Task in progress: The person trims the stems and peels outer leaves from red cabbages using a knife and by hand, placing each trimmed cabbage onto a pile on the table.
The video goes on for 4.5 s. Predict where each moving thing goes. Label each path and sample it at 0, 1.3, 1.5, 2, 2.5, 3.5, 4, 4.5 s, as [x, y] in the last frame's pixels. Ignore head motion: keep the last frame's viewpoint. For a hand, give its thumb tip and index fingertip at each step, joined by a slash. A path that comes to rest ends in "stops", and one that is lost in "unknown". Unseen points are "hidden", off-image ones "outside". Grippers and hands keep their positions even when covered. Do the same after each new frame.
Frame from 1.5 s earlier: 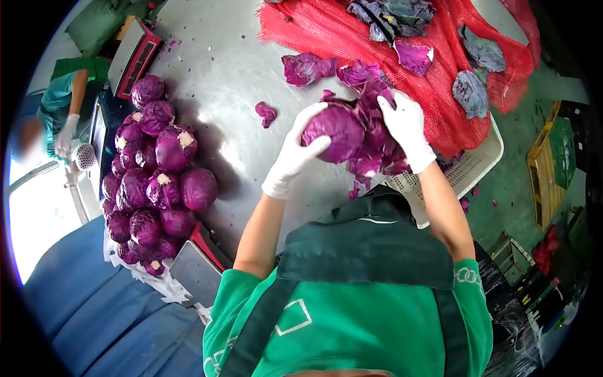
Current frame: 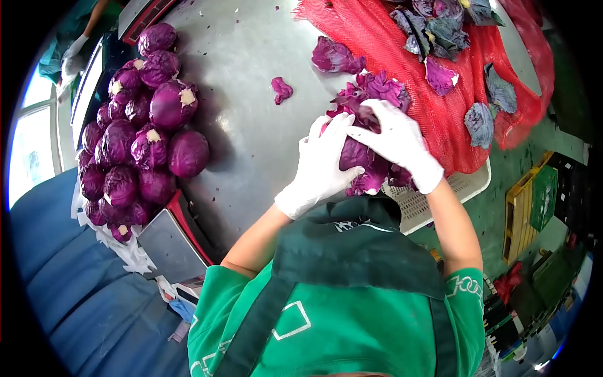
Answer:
purple red cabbage: [351, 149] [336, 142] [327, 136] [328, 132] [324, 126] [330, 137] [323, 143] [323, 154]
curved knife with wooden handle: hidden [396, 118] [352, 128] [345, 129] [345, 125] [341, 116] [330, 122] [328, 122]
left hand: [354, 170]/[348, 124] [342, 160]/[329, 110] [331, 142]/[314, 105] [333, 132]/[319, 100] [323, 116]/[320, 96] [337, 146]/[330, 105] [333, 159]/[320, 119] [329, 172]/[328, 130]
right hand: [351, 125]/[367, 109] [384, 109]/[388, 109] [344, 152]/[365, 121] [352, 143]/[362, 129] [344, 146]/[360, 124] [353, 119]/[354, 110] [334, 138]/[337, 114] [341, 127]/[348, 117]

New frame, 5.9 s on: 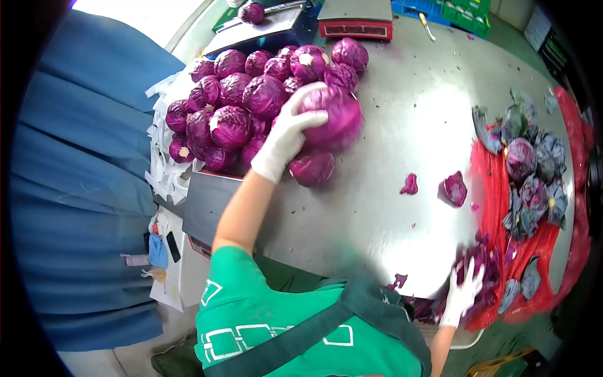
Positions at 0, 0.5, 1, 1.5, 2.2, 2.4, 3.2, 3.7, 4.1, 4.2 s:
purple red cabbage: [331, 117] [262, 56] hidden hidden hidden hidden hidden hidden hidden hidden
red cabbage with grey-blue outer leaves: [520, 158] [520, 158] [520, 158] [516, 163] [467, 176] [437, 221] [415, 242] [420, 244] [410, 245] [413, 246]
curved knife with wooden handle: hidden [451, 355] [526, 246] [481, 249] [495, 198] [462, 246] [460, 269] [430, 253] [431, 242] [434, 246]
heap of loose purple cabbage leaves: [474, 276] [450, 312] stops
left hand: [325, 118]/[326, 88] [278, 51]/[259, 40] [489, 89]/[494, 68] [525, 170]/[534, 151] [473, 176]/[465, 146] [441, 232]/[447, 192] [417, 259]/[430, 215] [423, 261]/[437, 218] [413, 258]/[426, 222] [416, 254]/[427, 224]
right hand: [455, 272]/[474, 259] [442, 351]/[442, 354] [510, 247]/[511, 243] [474, 245]/[470, 239] [478, 196]/[486, 191] [447, 245]/[452, 240] [453, 283]/[469, 267] [424, 274]/[431, 265] [423, 261]/[430, 246] [425, 264]/[432, 248]

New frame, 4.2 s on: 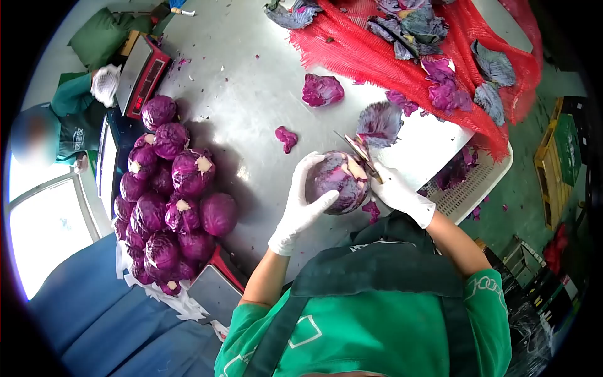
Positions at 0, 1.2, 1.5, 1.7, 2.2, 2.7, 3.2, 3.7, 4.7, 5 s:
red cabbage with grey-blue outer leaves: [337, 183] [362, 176] [365, 181] [372, 180] [375, 176] [352, 187] [363, 174] [365, 174] [353, 178] [357, 181]
curved knife with wooden handle: [360, 156] [392, 151] [412, 179] [390, 179] [395, 169] [382, 156] [412, 160] [382, 165] [399, 160] [378, 167]
left hand: [337, 195]/[320, 158] [374, 197]/[357, 150] [377, 191]/[363, 155] [392, 186]/[373, 146] [389, 178]/[373, 140] [355, 196]/[331, 157] [371, 177]/[354, 141] [371, 177]/[359, 140] [353, 184]/[331, 152] [359, 179]/[342, 151]
right hand: [369, 179]/[363, 158] [394, 168]/[384, 171] [414, 195]/[416, 182] [405, 209]/[408, 197] [405, 193]/[406, 186] [390, 185]/[387, 150] [409, 174]/[420, 141] [396, 181]/[393, 153] [404, 170]/[405, 148] [387, 184]/[391, 158]

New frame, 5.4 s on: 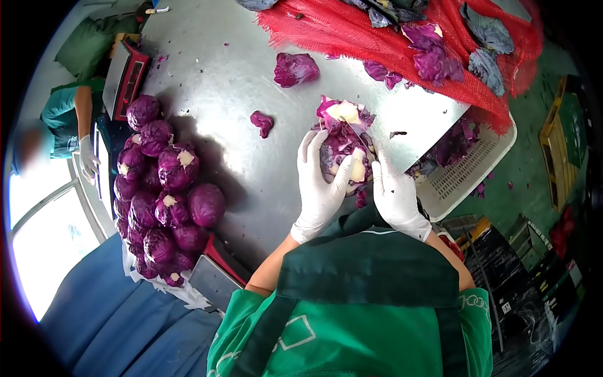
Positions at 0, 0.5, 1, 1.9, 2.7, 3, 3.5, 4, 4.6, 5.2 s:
red cabbage with grey-blue outer leaves: [346, 160] [352, 159] [338, 167] [339, 170] [323, 167] [328, 169] [332, 171] [324, 177] stops
curved knife with wooden handle: [363, 143] [352, 149] [340, 154] [317, 136] [355, 141] [334, 154] [330, 152] [327, 149] [338, 145] [342, 123]
left hand: [347, 159]/[324, 132] [350, 165]/[329, 137] [340, 173]/[314, 142] [343, 179]/[310, 137] [317, 175]/[288, 147] [329, 174]/[303, 138] [336, 185]/[309, 155] [325, 179]/[310, 152] [322, 175]/[293, 152] [328, 176]/[300, 157]
right hand: [372, 165]/[378, 134] [384, 136]/[383, 120] [367, 164]/[355, 133] [345, 169]/[332, 131] [360, 154]/[359, 130] [356, 168]/[353, 136] [377, 133]/[372, 120] [340, 166]/[346, 145] [358, 171]/[353, 144] [352, 150]/[344, 126]

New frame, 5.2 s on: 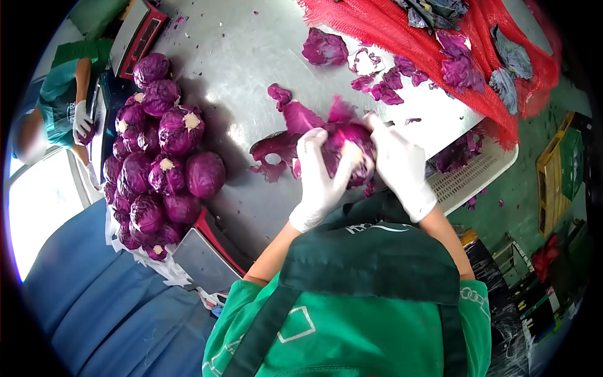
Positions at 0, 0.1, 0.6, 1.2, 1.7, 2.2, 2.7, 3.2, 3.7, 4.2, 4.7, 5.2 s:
red cabbage with grey-blue outer leaves: [347, 156] [355, 160] [338, 161] [343, 161] [353, 161] [351, 135] [358, 126] [353, 133] [345, 138] [351, 143] [346, 141] [346, 140]
curved knife with wooden handle: [367, 108] [367, 106] [364, 146] hidden hidden [372, 105] [413, 115] [374, 90] [369, 105] [364, 121] [354, 110] [344, 100]
left hand: [348, 157]/[324, 133] [356, 169]/[334, 143] [340, 167]/[315, 136] [348, 167]/[317, 137] [361, 169]/[333, 136] [350, 138]/[319, 111] [354, 125]/[329, 99] [367, 147]/[332, 103] [367, 164]/[318, 117] [369, 169]/[338, 115] [358, 169]/[319, 114] [354, 172]/[338, 110]
right hand: [375, 135]/[371, 111] [383, 120]/[382, 105] [370, 164]/[370, 134] [374, 157]/[378, 126] [383, 146]/[382, 134] [359, 141]/[378, 104] [406, 145]/[410, 141] [372, 113]/[383, 100] [374, 122]/[394, 99] [378, 144]/[386, 143] [397, 134]/[405, 114] [363, 116]/[368, 104]

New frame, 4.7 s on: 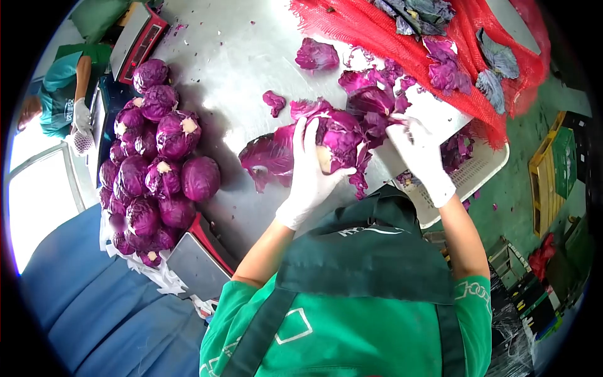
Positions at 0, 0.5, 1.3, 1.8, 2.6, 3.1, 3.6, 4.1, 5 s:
red cabbage with grey-blue outer leaves: [337, 142] [337, 142] [333, 138] [330, 146] [334, 146] [314, 137] [345, 133] [354, 141] [329, 136]
curved knife with wooden handle: [345, 114] [335, 104] [334, 110] [333, 114] [349, 126] [354, 125] [359, 124] [364, 123] hidden
bunch of peeled dark purple leaves: [374, 98] [374, 98] [383, 108] [392, 94] [392, 94] [402, 94] [431, 105] [431, 105] [436, 118]
left hand: [350, 170]/[312, 117] [346, 173]/[330, 113] [340, 161]/[314, 111] [339, 170]/[321, 119] [345, 169]/[321, 122] [308, 139]/[292, 125] [319, 116]/[336, 115] [324, 119]/[350, 123] [322, 129]/[307, 110]
right hand: [387, 135]/[394, 117] [353, 119]/[358, 108] [384, 138]/[381, 127] [341, 128]/[350, 121] [359, 137]/[358, 124] [393, 110]/[393, 97] [373, 125]/[377, 113] [367, 142]/[374, 120] [431, 116]/[439, 102]

